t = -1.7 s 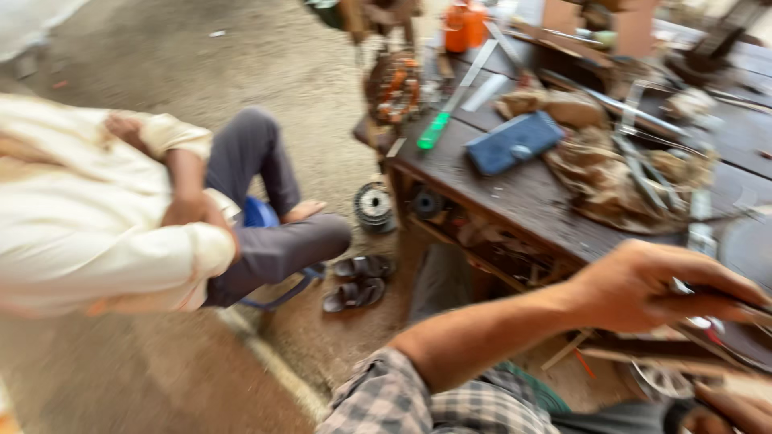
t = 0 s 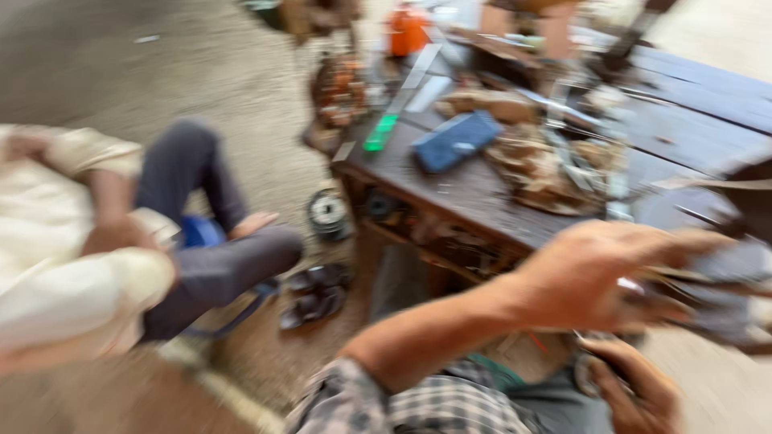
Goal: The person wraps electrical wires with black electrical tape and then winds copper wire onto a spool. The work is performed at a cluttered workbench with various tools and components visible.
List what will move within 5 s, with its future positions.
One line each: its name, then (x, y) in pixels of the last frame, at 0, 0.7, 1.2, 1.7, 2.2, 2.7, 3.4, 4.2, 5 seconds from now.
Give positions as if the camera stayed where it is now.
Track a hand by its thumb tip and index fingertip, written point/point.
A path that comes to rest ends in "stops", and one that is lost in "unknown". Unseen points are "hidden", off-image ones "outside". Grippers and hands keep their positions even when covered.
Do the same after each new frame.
roll of black electrical tape: (590, 374) (597, 380) (600, 382) (599, 388) (604, 388) (607, 381) outside outside outside
cable spliced to white lead wires: (682, 280) outside (742, 154) (763, 229) outside outside outside outside (745, 277)
left hand: (672, 320)/(692, 245) outside (720, 175)/(744, 157) outside outside (683, 139)/(689, 119) (631, 229)/(635, 208) (696, 277)/(710, 212) outside
right hand: (596, 361)/(591, 344) (598, 369)/(595, 351) (601, 370)/(596, 354) (602, 376)/(598, 358) (605, 378)/(600, 360) (608, 371)/(604, 352) outside outside outside

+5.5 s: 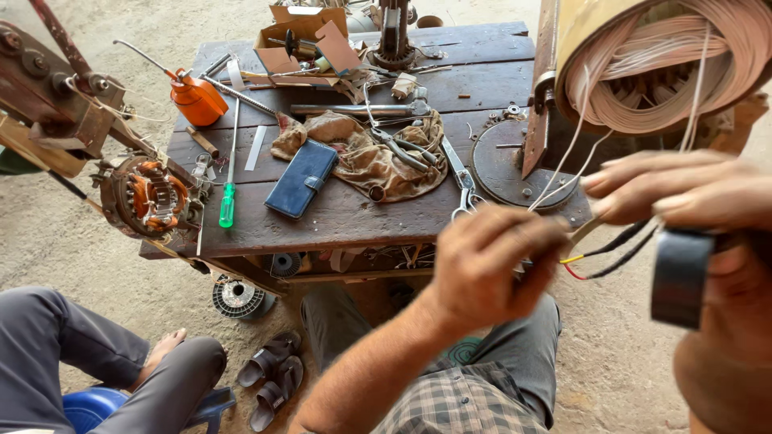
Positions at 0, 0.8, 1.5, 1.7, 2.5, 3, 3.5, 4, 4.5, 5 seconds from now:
roll of black electrical tape: (682, 277) (656, 197) (540, 272) (539, 279) (487, 269) (537, 237) (516, 233) (514, 241) (510, 240) (517, 230)
cable spliced to white lead wires: (528, 215) (563, 134) (522, 202) (518, 206) (500, 211) (499, 216) (496, 213) (499, 219) stops
left hand: (573, 246)/(569, 218) (582, 140)/(590, 125) (514, 274)/(517, 241) (525, 273)/(531, 249) (459, 245)/(467, 244) (486, 240)/(502, 213) (480, 233)/(498, 207) (482, 227)/(503, 211) (479, 238)/(492, 232) (475, 237)/(486, 217)
right hand: (723, 243)/(652, 203) (685, 175)/(656, 167) (544, 269)/(549, 237) (540, 274)/(544, 241) (489, 308)/(494, 272) (553, 274)/(548, 230) (534, 267)/(522, 227) (534, 274)/(517, 239) (529, 275)/(515, 237) (532, 268)/(524, 230)

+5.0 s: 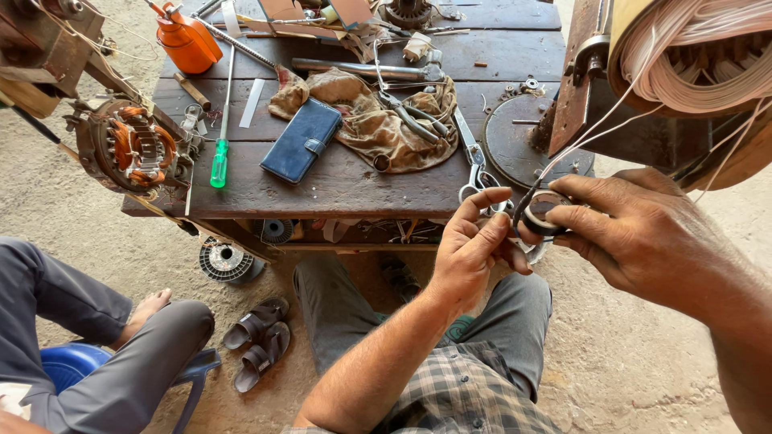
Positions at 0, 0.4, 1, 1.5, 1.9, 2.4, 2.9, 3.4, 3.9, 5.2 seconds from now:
roll of black electrical tape: (546, 212) (536, 220) (555, 221) (543, 216) (545, 227) (546, 241) (548, 242) (549, 265) (544, 273) (571, 232)
cable spliced to white lead wires: (527, 199) (526, 196) (522, 203) (527, 202) (531, 208) (531, 212) (535, 213) (547, 221) (548, 223) (594, 225)
left hand: (498, 216)/(510, 196) (502, 213)/(512, 210) (493, 218)/(504, 203) (510, 220)/(518, 206) (506, 230)/(514, 225) (508, 244)/(510, 233) (510, 229)/(522, 221) (526, 241)/(537, 237) (519, 249)/(539, 236) (554, 252)/(566, 258)
right hand: (558, 254)/(555, 212) (552, 260)/(544, 223) (564, 258)/(565, 226) (547, 253)/(553, 217) (557, 262)/(549, 223) (560, 285)/(555, 245) (561, 284)/(560, 250) (562, 303)/(555, 274) (561, 299)/(546, 283) (590, 238)/(555, 205)

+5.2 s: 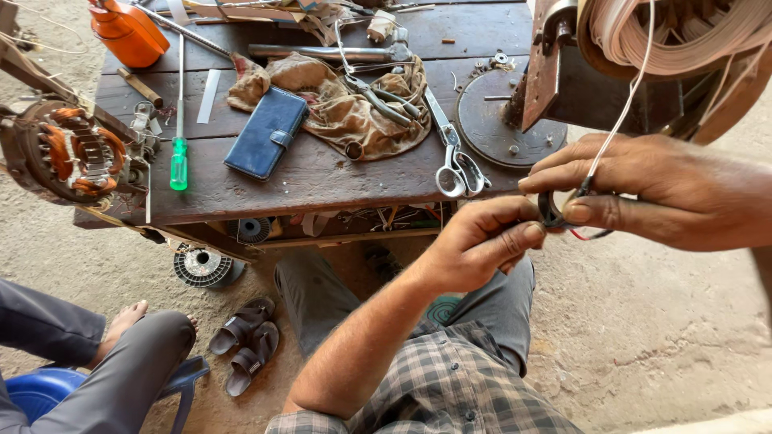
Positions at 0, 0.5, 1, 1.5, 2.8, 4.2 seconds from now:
roll of black electrical tape: (552, 209) (579, 220) (561, 234) (491, 228) (548, 217) (530, 197)
cable spliced to white lead wires: (575, 199) (575, 201) (548, 195) (523, 197) (534, 192) (518, 182)
left hand: (537, 231)/(549, 235) (545, 229)/(539, 222) (528, 215)/(529, 205) (506, 225)/(511, 214) (515, 213)/(517, 197) (502, 201)/(505, 184)
right hand: (572, 213)/(534, 181) (578, 224)/(533, 197) (551, 221)/(542, 203) (528, 247)/(523, 216) (539, 214)/(531, 191) (523, 193)/(501, 166)

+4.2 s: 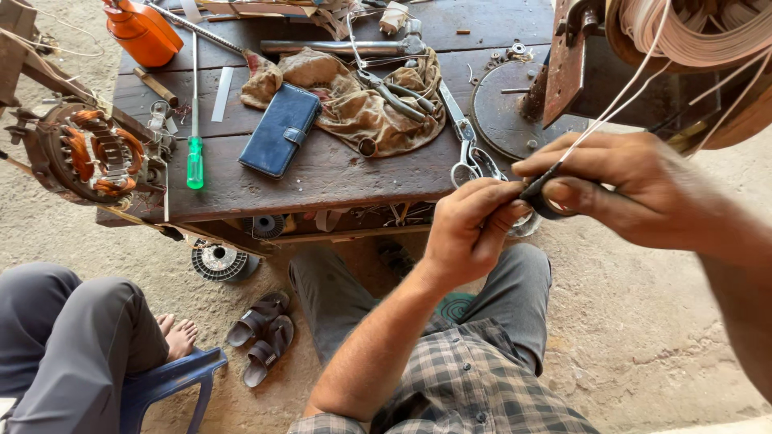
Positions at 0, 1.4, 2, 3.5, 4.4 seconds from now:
roll of black electrical tape: (552, 199) (551, 172) (564, 206) (560, 189) (571, 157)
cable spliced to white lead wires: (539, 183) (558, 176) (548, 178) (543, 177) (575, 177)
left hand: (522, 203)/(526, 185) (532, 197)/(529, 183) (532, 190)/(531, 174) (533, 194)/(531, 176) (545, 203)/(546, 180)
right hand: (545, 195)/(522, 167) (525, 163)/(517, 141) (564, 193)/(553, 168) (564, 181)/(543, 155) (553, 145)/(549, 118)

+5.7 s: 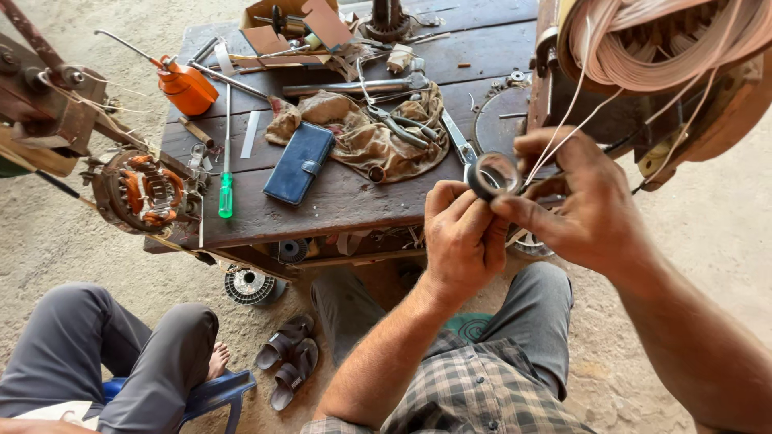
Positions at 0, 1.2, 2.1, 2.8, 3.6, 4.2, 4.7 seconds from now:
roll of black electrical tape: (495, 178) (507, 201) (537, 197) (513, 196) (555, 203) (560, 203) hidden
cable spliced to white lead wires: (517, 195) (522, 192) (517, 189) (515, 180) (529, 190) (531, 186) (550, 198)
left hand: (506, 206)/(505, 193) (507, 208)/(506, 190) (510, 209)/(506, 196) (505, 195)/(507, 178) (520, 205)/(522, 206) (527, 192)/(523, 179) (551, 212)/(542, 207)
right hand: (512, 204)/(529, 158) (545, 211)/(522, 183) (536, 172)/(511, 177) (558, 190)/(528, 183) (552, 188)/(517, 173) (569, 175)/(541, 180) (546, 165)/(540, 147)

